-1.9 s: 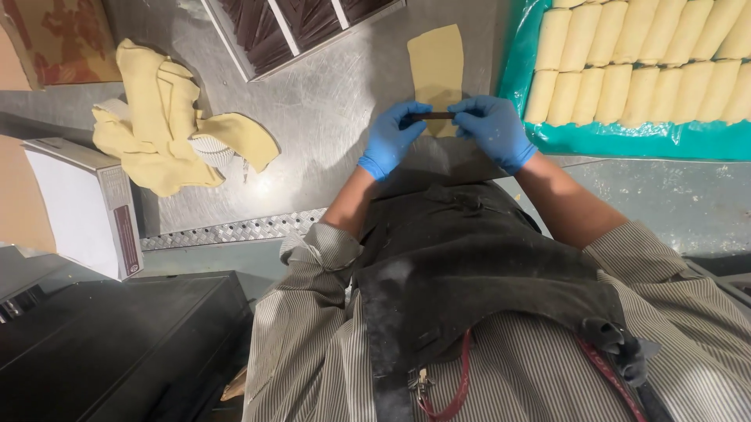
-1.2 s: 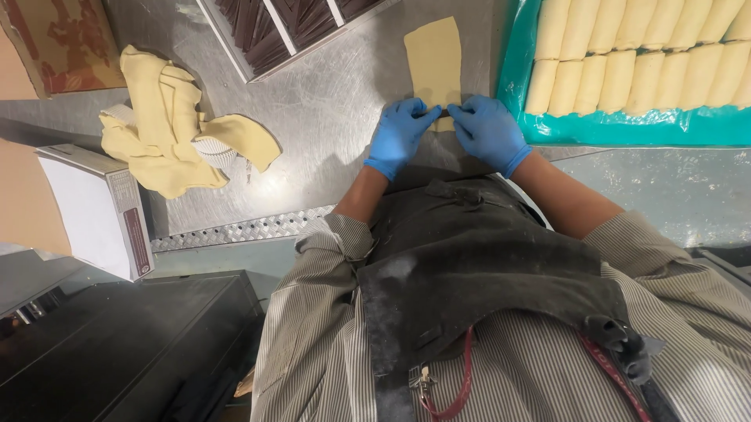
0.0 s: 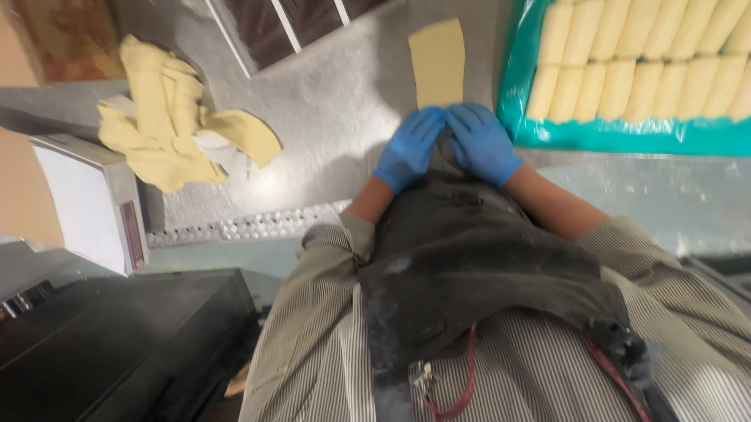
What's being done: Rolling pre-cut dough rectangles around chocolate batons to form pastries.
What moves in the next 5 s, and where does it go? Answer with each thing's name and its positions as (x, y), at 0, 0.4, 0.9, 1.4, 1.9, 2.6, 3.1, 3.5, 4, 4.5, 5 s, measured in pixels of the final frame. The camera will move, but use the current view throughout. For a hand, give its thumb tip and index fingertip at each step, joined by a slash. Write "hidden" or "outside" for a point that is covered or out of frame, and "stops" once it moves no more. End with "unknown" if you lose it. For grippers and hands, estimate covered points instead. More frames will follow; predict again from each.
dark chocolate baton: hidden hidden hidden (455, 97) (438, 113) (435, 108) hidden hidden hidden hidden hidden
left hand: (435, 136)/(446, 116) (443, 147)/(445, 120) (317, 11)/(308, 4) (373, 47)/(367, 56) (416, 103)/(415, 95) (433, 118)/(435, 100) (425, 116)/(440, 91) (436, 118)/(435, 94) (436, 102)/(444, 77) (439, 92)/(435, 77) (392, 109)/(385, 91)
right hand: (449, 135)/(446, 110) (447, 150)/(445, 122) (491, 133)/(493, 115) (496, 122)/(493, 105) (460, 107)/(455, 97) (444, 121)/(437, 104) (447, 116)/(445, 97) (455, 113)/(450, 100) (450, 102)/(447, 81) (449, 91)/(445, 80) (411, 106)/(418, 57)

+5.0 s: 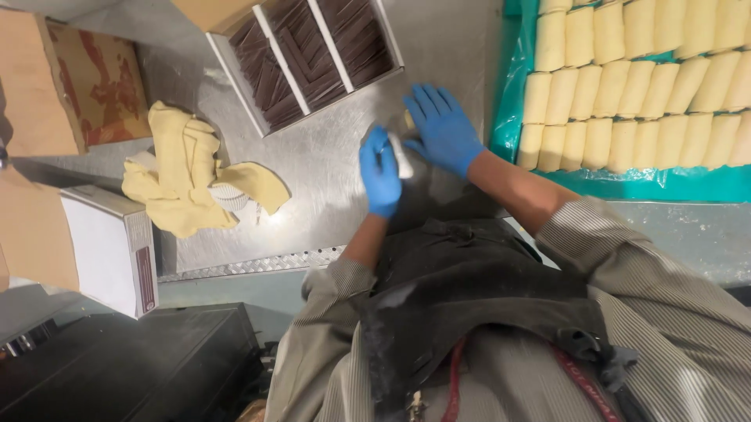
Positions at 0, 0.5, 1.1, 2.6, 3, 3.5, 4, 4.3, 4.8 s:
pale yellow dough rectangle: (410, 118) (434, 83) (556, 158) (573, 183) stops
pale yellow dough rectangle: hidden hidden hidden (384, 191) (407, 166) (354, 188) stops
dark chocolate baton: hidden hidden hidden hidden hidden hidden hidden (430, 147) (422, 170)
left hand: (389, 144)/(381, 129) (371, 170)/(375, 160) (438, 157)/(441, 144) (409, 172)/(401, 168) (427, 178)/(404, 162) (415, 140)/(403, 121) (415, 141)/(408, 121) (428, 188)/(421, 171) (419, 183)/(416, 173)
right hand: (406, 140)/(409, 97) (405, 99)/(418, 82) (528, 172)/(528, 156) (411, 178)/(413, 158) (444, 153)/(447, 133) (460, 37)/(448, 16) (444, 43)/(441, 39) (443, 149)/(429, 139) (431, 167)/(428, 165)

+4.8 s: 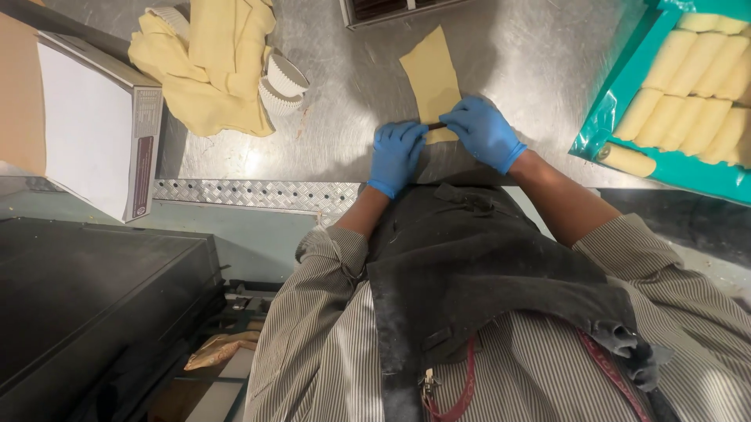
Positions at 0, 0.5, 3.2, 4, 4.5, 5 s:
pale yellow dough rectangle: (432, 84) (432, 84) (432, 84) (432, 84) (388, 73) (391, 67)
left hand: (426, 140)/(427, 127) (427, 142)/(425, 136) (404, 117)/(397, 103) (416, 113)/(416, 109) (422, 120)/(423, 108) (425, 120)/(428, 96)
right hand: (446, 123)/(444, 121) (451, 136)/(459, 135) outside (440, 106)/(436, 99) (440, 119)/(439, 104) (427, 122)/(427, 106)

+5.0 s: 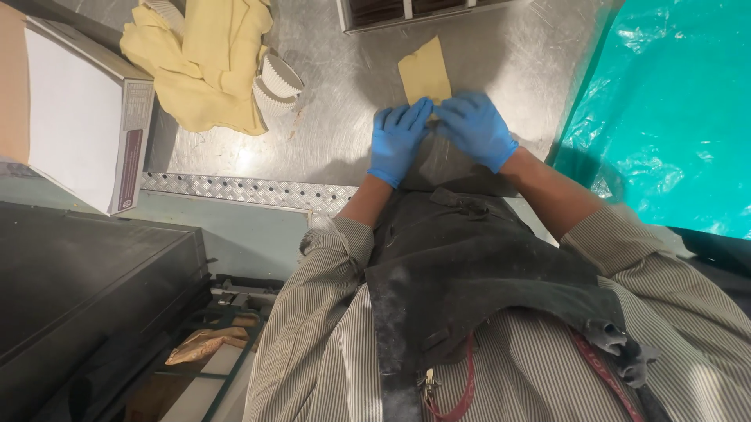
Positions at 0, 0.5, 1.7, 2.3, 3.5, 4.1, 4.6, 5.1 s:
pale yellow dough rectangle: (425, 75) (432, 82) (440, 75) (570, 164) (657, 166) hidden hidden hidden
green plastic sheet: (669, 117) (669, 117) (669, 117) (669, 117) outside outside outside outside
left hand: (428, 126)/(433, 102) (429, 119)/(428, 105) (410, 114)/(392, 86) (508, 121)/(518, 83) (629, 84)/(610, 88) (636, 119)/(648, 105) (559, 181)/(596, 126) (319, 81)/(307, 82)
right hand: (432, 127)/(433, 113) (439, 119)/(441, 107) (443, 65)/(440, 63) (566, 161)/(541, 118) (631, 183)/(637, 147) (587, 151)/(586, 134) (587, 179)/(602, 158) (607, 178)/(633, 146)

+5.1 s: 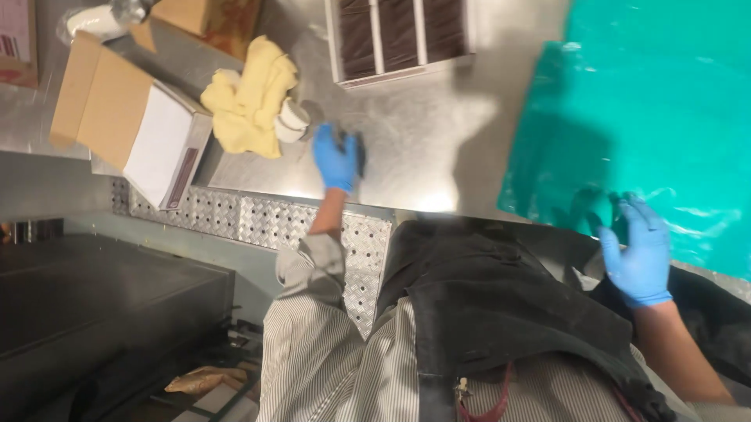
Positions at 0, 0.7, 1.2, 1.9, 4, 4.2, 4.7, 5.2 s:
pale yellow dough rectangle: hidden hidden hidden (493, 162) (530, 134) stops
dark chocolate baton: hidden hidden hidden hidden hidden (597, 100) (514, 168) (502, 169)
left hand: (353, 132)/(344, 132) (313, 97)/(298, 88) (291, 80)/(302, 89) (465, 184)/(463, 182) (492, 205)/(504, 169) (494, 192)/(500, 173) (490, 177)/(496, 158) (490, 181)/(493, 167)
right hand: (600, 231)/(621, 203) (571, 229)/(575, 217) (554, 220)/(556, 211) (501, 165)/(504, 151) (581, 84)/(578, 75) (601, 103)/(600, 95) (527, 176)/(519, 163) (519, 172)/(515, 166)

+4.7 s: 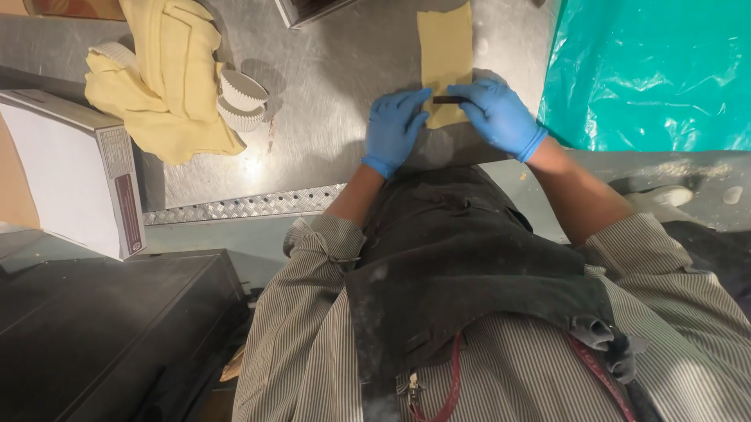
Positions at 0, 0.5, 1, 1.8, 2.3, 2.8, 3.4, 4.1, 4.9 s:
dark chocolate baton: hidden hidden hidden outside (445, 109) hidden hidden hidden hidden
left hand: (427, 115)/(428, 90) (430, 118)/(429, 100) (425, 92)/(426, 73) (454, 142)/(463, 103) (430, 113)/(439, 94) (436, 122)/(443, 101) (432, 119)/(445, 102) (432, 114)/(440, 89) (430, 99)/(436, 76)
right hand: (467, 106)/(455, 92) (457, 102)/(451, 96) (460, 96)/(462, 85) (515, 16)/(514, 10) (454, 105)/(450, 99) (449, 118)/(447, 105) (444, 122)/(449, 98) (450, 109)/(450, 89) (435, 112)/(439, 91)

